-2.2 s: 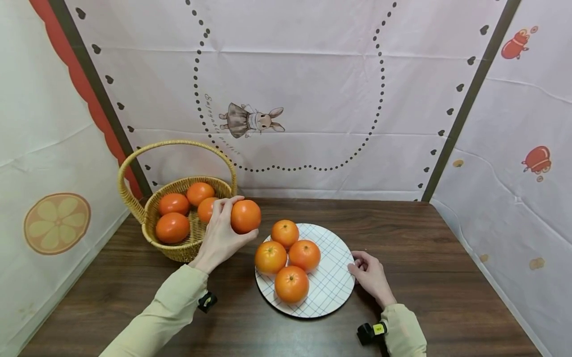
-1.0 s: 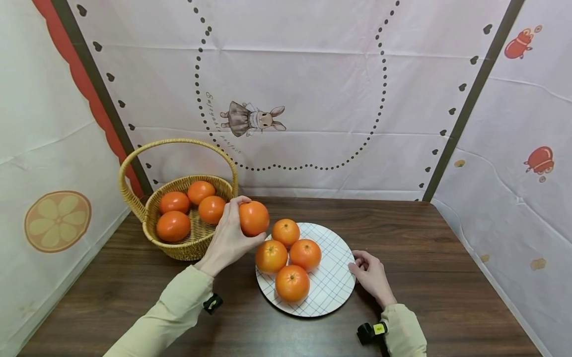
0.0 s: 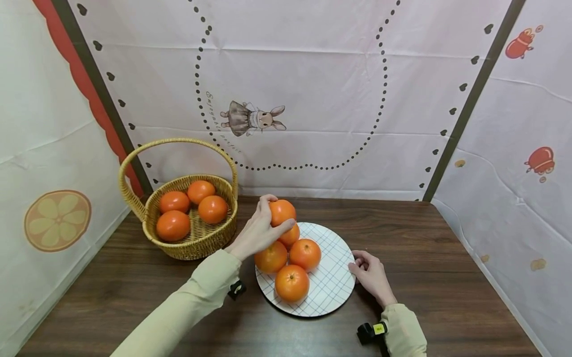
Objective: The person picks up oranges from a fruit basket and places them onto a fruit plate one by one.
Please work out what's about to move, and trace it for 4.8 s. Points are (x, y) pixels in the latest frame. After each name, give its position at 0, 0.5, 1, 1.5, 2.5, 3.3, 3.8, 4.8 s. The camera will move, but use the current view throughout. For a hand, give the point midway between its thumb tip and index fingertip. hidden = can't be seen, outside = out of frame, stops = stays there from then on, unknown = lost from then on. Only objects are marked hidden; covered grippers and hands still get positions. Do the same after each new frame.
orange: (282, 215) (304, 215) (317, 222) (316, 228) stops
left hand: (274, 209) (296, 214) (310, 221) (309, 225) (286, 202) (214, 189) (205, 204) (204, 204)

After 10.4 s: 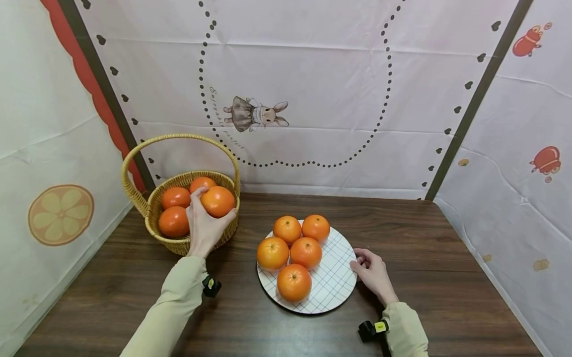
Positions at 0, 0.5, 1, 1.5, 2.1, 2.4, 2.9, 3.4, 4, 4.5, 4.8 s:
orange: (217, 201) (239, 210) (270, 225) (293, 241) (317, 258) (321, 264) (325, 268) (327, 270) (330, 279) stops
left hand: (211, 199) (233, 204) (263, 219) (289, 238) (310, 256) (314, 263) (318, 267) (320, 269) (322, 277) stops

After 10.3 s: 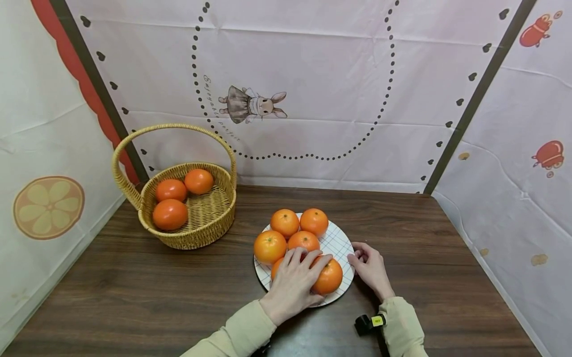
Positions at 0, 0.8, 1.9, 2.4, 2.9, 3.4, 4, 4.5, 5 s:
orange: (170, 215) (170, 215) (170, 215) (172, 213) (173, 214) (177, 214) (185, 213) (190, 214) (191, 215)
left hand: (316, 275) (240, 215) (180, 205) (181, 207) stops

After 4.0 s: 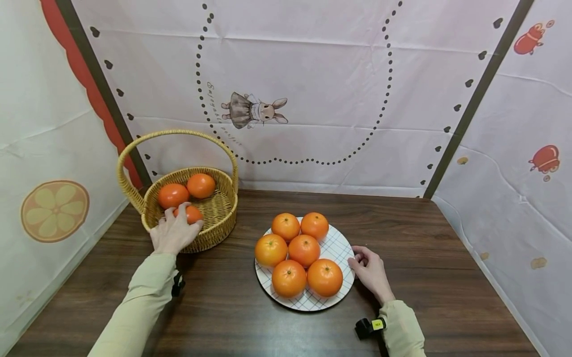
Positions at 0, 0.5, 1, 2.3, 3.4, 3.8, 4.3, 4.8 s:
orange: (188, 216) (193, 217) (193, 217) (193, 217) (192, 211) (191, 206) (202, 200) (219, 200)
left hand: (186, 211) (185, 212) (185, 213) (185, 213) (183, 205) (182, 199) (193, 196) (211, 198)

